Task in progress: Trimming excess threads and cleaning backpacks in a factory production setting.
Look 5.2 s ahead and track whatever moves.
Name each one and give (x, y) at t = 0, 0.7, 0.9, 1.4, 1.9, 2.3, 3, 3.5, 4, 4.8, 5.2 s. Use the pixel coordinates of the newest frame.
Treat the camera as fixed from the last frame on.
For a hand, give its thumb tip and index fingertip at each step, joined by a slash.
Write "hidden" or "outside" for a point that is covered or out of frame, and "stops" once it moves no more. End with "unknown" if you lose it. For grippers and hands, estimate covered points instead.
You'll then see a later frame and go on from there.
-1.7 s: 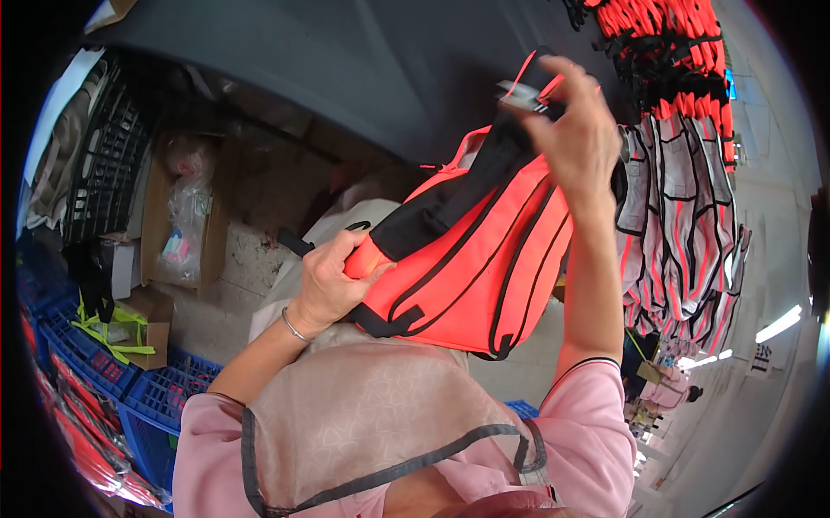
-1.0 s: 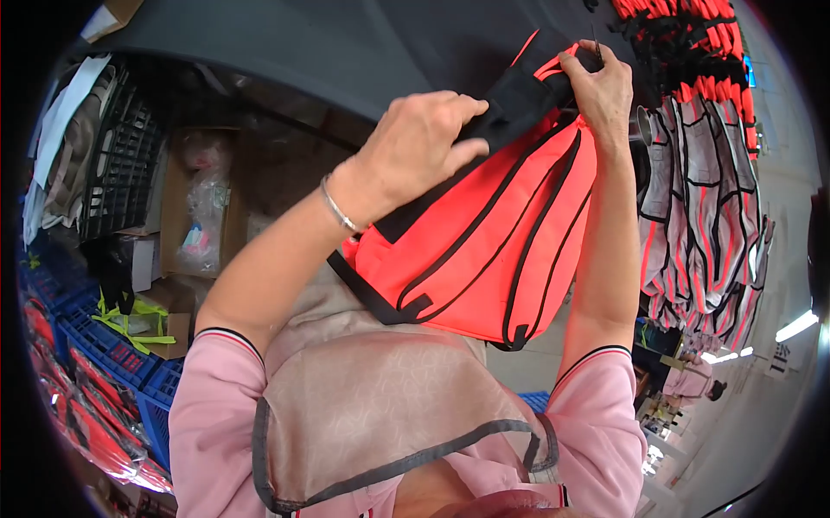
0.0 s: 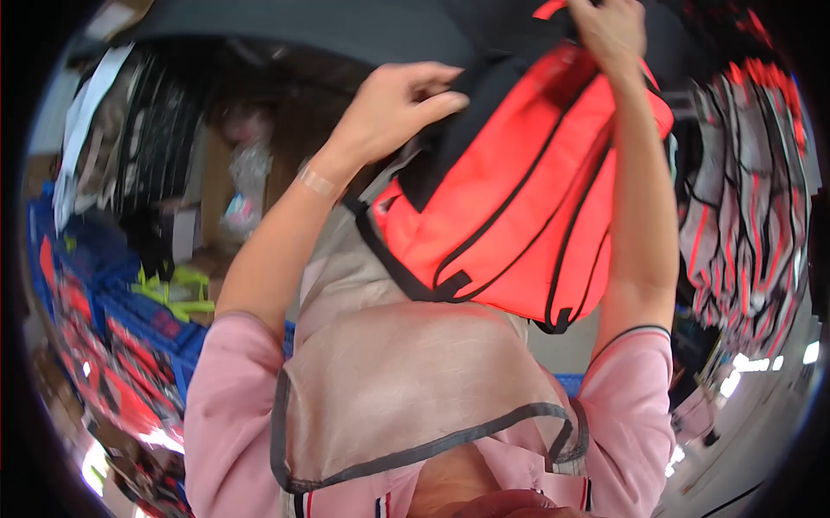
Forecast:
neon orange and black backpack: (519, 188) (524, 135) (535, 137) (491, 122) (467, 69) (463, 71) (472, 73) (440, 90) (443, 90) (451, 89) (446, 95)
thread snips with orange cord: (637, 83) (647, 164) (645, 154) stops
green and white toothbrush: hidden (671, 170) (671, 170) (692, 155) (689, 108) (697, 125) (679, 110) (606, 77) (604, 72) (604, 82) (613, 89)
left hand: (459, 100)/(452, 78) (396, 55)/(412, 32) (479, 80)/(505, 71) (350, 133)/(311, 60) outside outside (579, 72)/(586, 33) (533, 114)/(545, 82) (533, 117)/(548, 86) (533, 114)/(544, 82) (467, 24)/outside
right hand: outside (635, 160)/(643, 155) (633, 151)/(643, 147) (677, 175)/(678, 175) (694, 112)/(691, 113) (709, 138)/(708, 140) (672, 140)/(674, 130) (609, 106)/(607, 96) (614, 109)/(610, 97) (611, 118)/(608, 110) (617, 119)/(615, 110)

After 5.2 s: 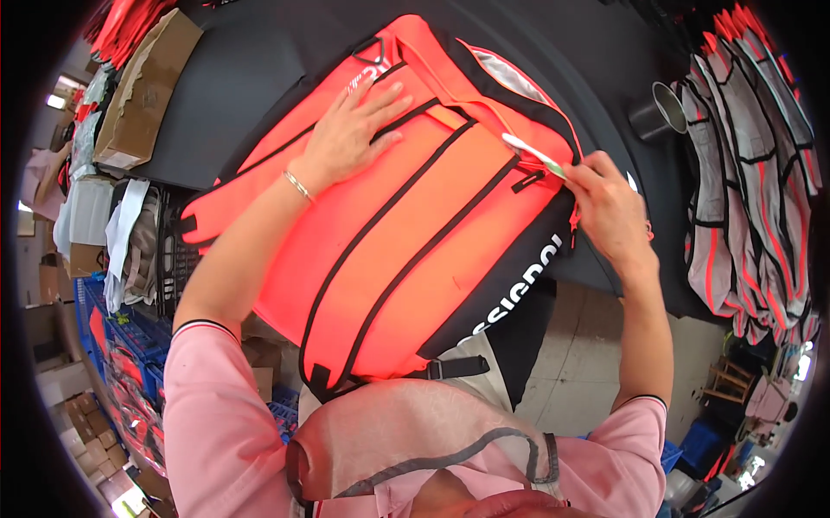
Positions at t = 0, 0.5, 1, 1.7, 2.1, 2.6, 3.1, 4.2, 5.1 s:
neon orange and black backpack: (396, 207) (394, 210) (384, 208) (384, 206) (390, 209) (398, 210) (401, 211) (164, 130) (370, 183)
green and white toothbrush: (539, 157) (430, 70) (443, 90) (471, 124) (429, 68) (462, 107) (669, 226) hidden hidden
left hand: (400, 130)/(412, 93) (409, 138)/(415, 103) (408, 137)/(413, 102) (405, 134)/(411, 103) (407, 135)/(414, 104) (384, 127)/(393, 98) (309, 76)/(290, 54) unknown
right hand: (573, 180)/(569, 170) (465, 99)/(464, 92) (489, 115)/(487, 109) (520, 143)/(508, 129) (475, 95)/(467, 88) (505, 140)/(503, 135) (676, 236)/(687, 222) unknown

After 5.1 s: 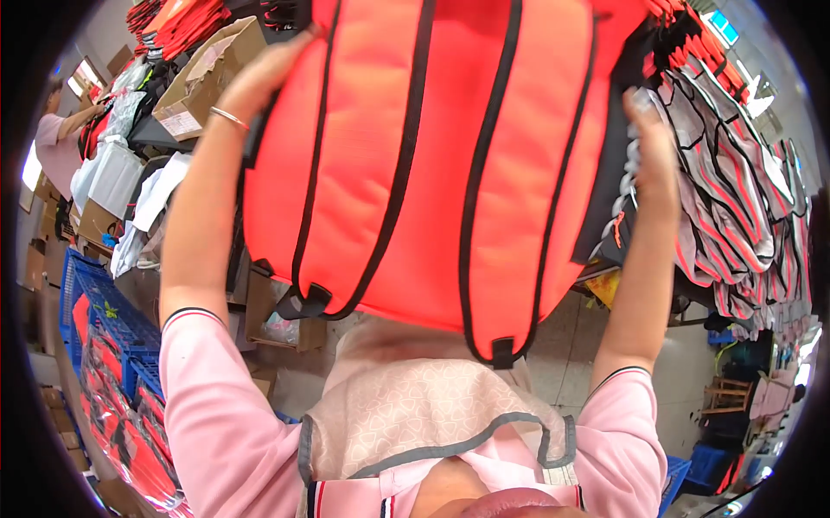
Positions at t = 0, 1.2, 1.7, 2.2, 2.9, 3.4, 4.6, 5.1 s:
neon orange and black backpack: (434, 155) (427, 205) (308, 23) (315, 77) (297, 79) (321, 64) (292, 74) (292, 74)
pale pink inside-out backpack: hidden hidden hidden hidden hidden hidden (784, 139) (700, 102)
left hand: (313, 38)/(316, 62) (422, 298)/(463, 277) (275, 29)/(277, 28) (275, 112)/(257, 136) (289, 121)/(256, 144) (284, 113)/(264, 116) (441, 118)/(453, 101) (569, 75)/(536, 45)
right hand: (623, 96)/(619, 100) (444, 137)/(436, 111) (632, 85)/(631, 69) (536, 161)/(534, 143) (504, 164)/(500, 152) (513, 172)/(508, 163) unknown

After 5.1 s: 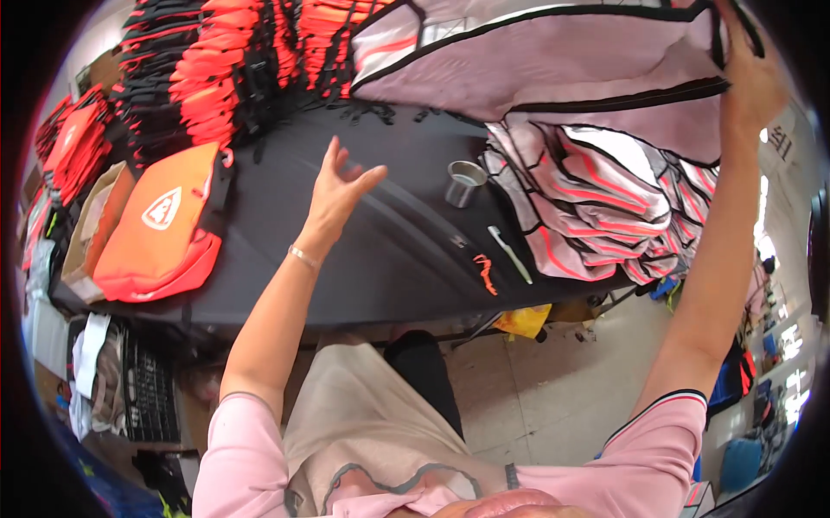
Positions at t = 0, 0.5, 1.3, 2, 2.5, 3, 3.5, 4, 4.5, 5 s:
thread snips with orange cord: (469, 249) (469, 249) (475, 219) (297, 204) (302, 159) (297, 157) (383, 173) (309, 248) (324, 269) (336, 285)
pale pink inside-out backpack: (517, 124) (336, 195) (323, 248) (283, 219) (285, 189) (289, 196) (313, 240) (335, 237) (348, 253) (352, 275)
left hand: (376, 164)/(347, 142) (181, 238)/(199, 237) (251, 297)/(244, 289) (342, 260)/(320, 251) (302, 204)/(298, 213) (296, 197)/(297, 212) (313, 308)/(322, 308) (277, 256)/(226, 234) (239, 308)/(234, 294) (263, 290)/(268, 289)

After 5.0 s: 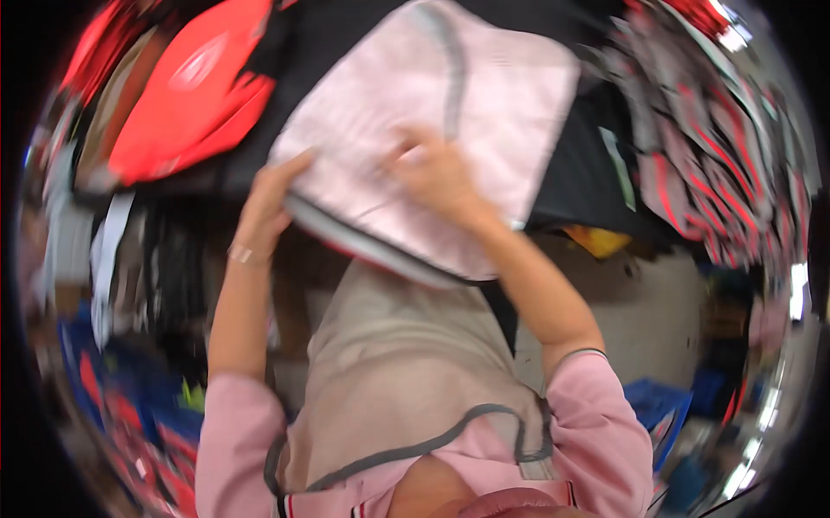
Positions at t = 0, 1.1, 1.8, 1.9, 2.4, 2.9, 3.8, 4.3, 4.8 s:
thread snips with orange cord: (409, 153) (397, 181) (399, 182) (398, 178) (395, 184) (405, 176) (403, 190) stops
pale pink inside-out backpack: (428, 142) (438, 160) (438, 160) (439, 161) (436, 161) (436, 161) (434, 164) (436, 166) (439, 169)
left hand: (311, 154)/(318, 152) (364, 197)/(363, 175) (364, 199)/(364, 179) stops
right hand: (382, 160)/(392, 142) (400, 190)/(405, 176) (404, 191)/(410, 175) (401, 189)/(409, 174) (401, 197)/(406, 180) (406, 192)/(415, 173) (413, 200)/(415, 182) (405, 205)/(411, 190) (404, 206)/(410, 189)

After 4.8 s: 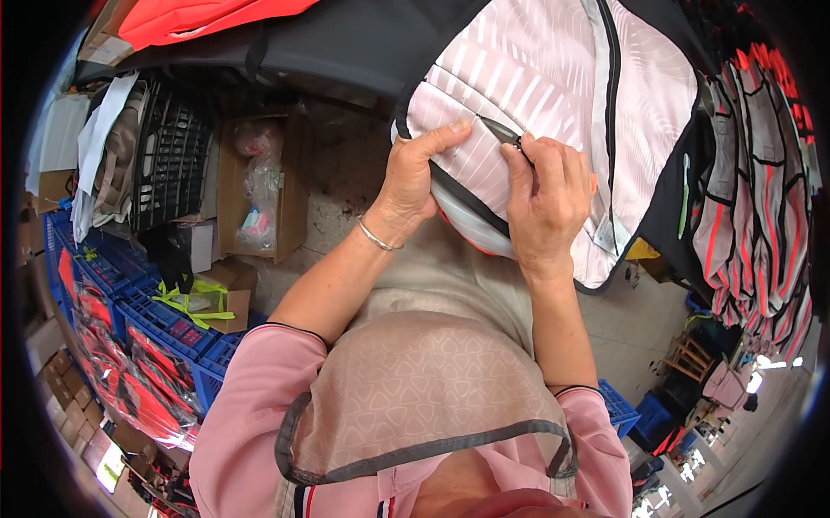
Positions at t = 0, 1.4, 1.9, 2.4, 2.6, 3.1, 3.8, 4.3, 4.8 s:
thread snips with orange cord: (508, 135) (551, 93) (535, 128) (520, 139) (518, 140) (526, 141) (549, 189) stops
pale pink inside-out backpack: (551, 127) (537, 122) (541, 113) (541, 116) (538, 118) (533, 119) (532, 127) stops
left hand: (462, 126)/(467, 107) (409, 95)/(427, 88) (468, 121)/(476, 111) (461, 120)/(476, 111) (460, 120)/(474, 111) (457, 123)/(472, 115) (505, 175)/(495, 146) stops
right hand: (505, 152)/(526, 140) (545, 101)/(552, 100) (531, 135)/(542, 129) (516, 153)/(536, 142) (515, 152)/(534, 143) (519, 150)/(535, 142) (544, 197)/(562, 192) stops

